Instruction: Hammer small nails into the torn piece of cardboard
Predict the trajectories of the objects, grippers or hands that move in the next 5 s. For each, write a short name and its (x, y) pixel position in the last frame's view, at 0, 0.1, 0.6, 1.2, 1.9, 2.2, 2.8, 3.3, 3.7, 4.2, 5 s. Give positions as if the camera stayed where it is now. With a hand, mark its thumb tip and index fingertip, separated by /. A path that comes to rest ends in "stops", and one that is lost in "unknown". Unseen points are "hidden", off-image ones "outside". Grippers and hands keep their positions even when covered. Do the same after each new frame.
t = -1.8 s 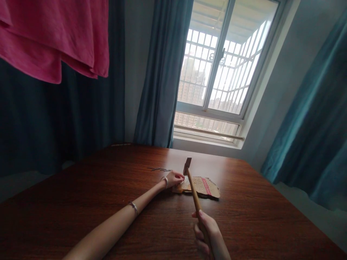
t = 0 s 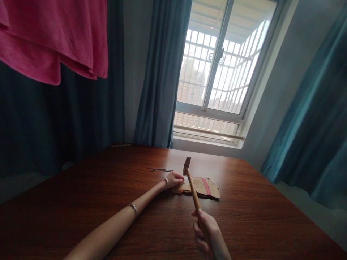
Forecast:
wooden-handled hammer: (195, 198) (195, 198) (210, 196) (236, 205) stops
torn piece of cardboard: (196, 187) (196, 187) (196, 187) (196, 185) (195, 181) (194, 180) stops
small metal nail: (151, 169) (151, 169) (151, 169) (151, 169) (151, 169) (151, 169) hidden hidden hidden (151, 169) (191, 170)
left hand: (184, 181)/(184, 182) (183, 181)/(184, 181) (184, 181)/(184, 182) (181, 191)/(184, 172) (183, 190)/(185, 170) (183, 187)/(185, 169) (181, 173)/(182, 164) (150, 165)/(153, 164) (150, 167)/(153, 167) (149, 170)/(150, 170) (191, 172)/(190, 173)
right hand: (201, 208)/(193, 214) (200, 208)/(193, 215) (209, 211)/(208, 211) (234, 214)/(234, 214) (237, 215)/(237, 215) (237, 218)/(238, 218) (217, 183)/(218, 179) (203, 174)/(201, 173) (204, 176)/(201, 176) (203, 177)/(200, 177) (193, 172)/(190, 171)

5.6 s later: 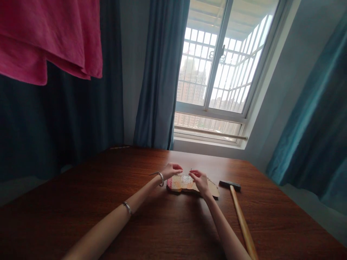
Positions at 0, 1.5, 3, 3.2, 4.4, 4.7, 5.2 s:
wooden-handled hammer: (240, 214) (240, 214) (241, 209) (234, 199) (201, 196) stops
small metal nail: (191, 171) (186, 178) stops
left hand: (183, 171)/(183, 171) (186, 180)/(186, 178) stops
right hand: (191, 173)/(189, 173) (188, 179)/(186, 180) (244, 220)/(243, 227) (236, 211)/(234, 215) (207, 203)/(206, 212) stops

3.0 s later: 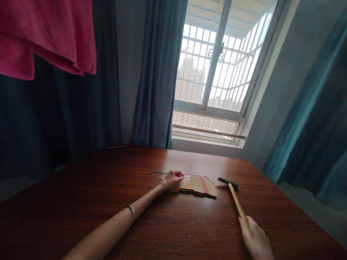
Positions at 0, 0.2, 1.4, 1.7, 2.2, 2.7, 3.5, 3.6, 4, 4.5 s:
wooden-handled hammer: (240, 209) (233, 200) (199, 197) (200, 197) (199, 197) (200, 196) (198, 195) stops
right hand: (242, 220)/(241, 227) (235, 211)/(232, 215) (205, 204)/(204, 213) (204, 203)/(202, 210) (205, 204)/(202, 211) (205, 203)/(201, 209) (204, 201)/(203, 211) (203, 202)/(203, 213) (201, 201)/(201, 213) (200, 200)/(200, 211)

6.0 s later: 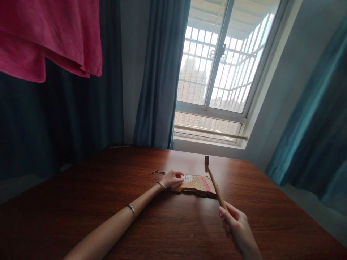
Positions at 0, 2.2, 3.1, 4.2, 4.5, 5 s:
wooden-handled hammer: (219, 196) (240, 210) stops
small metal nail: hidden (156, 171) (157, 172) (190, 174) (188, 177) (187, 177)
left hand: (184, 180)/(184, 177) (151, 171)/(152, 171) (153, 172)/(152, 173) (183, 169)/(186, 165) (182, 177)/(187, 169) (185, 179)/(188, 172)
right hand: (220, 206)/(218, 208) (245, 225)/(248, 216) (197, 169)/(194, 168) (192, 171)/(190, 172) (190, 175)/(188, 175) (189, 176)/(187, 177)

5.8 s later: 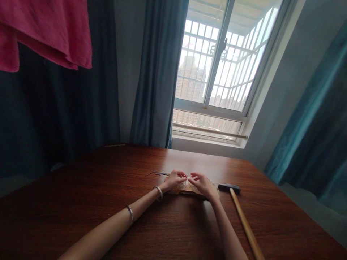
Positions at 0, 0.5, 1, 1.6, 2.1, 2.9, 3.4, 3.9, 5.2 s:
wooden-handled hammer: (242, 216) (243, 218) (228, 210) (203, 197) (202, 198) (204, 198) (237, 209) (246, 212) (245, 214)
small metal nail: hidden hidden hidden (150, 173) (150, 173) (150, 173) (150, 173) (150, 173) (156, 167)
left hand: (187, 179)/(187, 179) (187, 179)/(187, 179) (186, 179)/(186, 180) (186, 180)/(185, 181) (186, 181)/(186, 182) (185, 182)/(185, 182) (179, 169)/(181, 168) (147, 175)/(146, 173) (156, 166)/(156, 168)
right hand: (192, 177)/(192, 175) (246, 226)/(252, 225) unknown

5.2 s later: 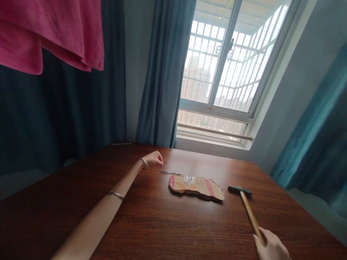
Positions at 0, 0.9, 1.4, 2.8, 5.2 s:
wooden-handled hammer: (252, 216) (253, 219) (253, 219) (253, 219) (218, 204)
small metal nail: (162, 165) (190, 169) (194, 176) (193, 181) (193, 180)
left hand: (162, 165)/(161, 167) (189, 172)/(188, 172) (188, 168)/(190, 166) (195, 179)/(194, 179) (193, 180)/(193, 180)
right hand: (260, 236)/(259, 231) (192, 170)/(189, 171) (195, 175)/(194, 176) (194, 182)/(192, 183) (229, 224)/(226, 215)

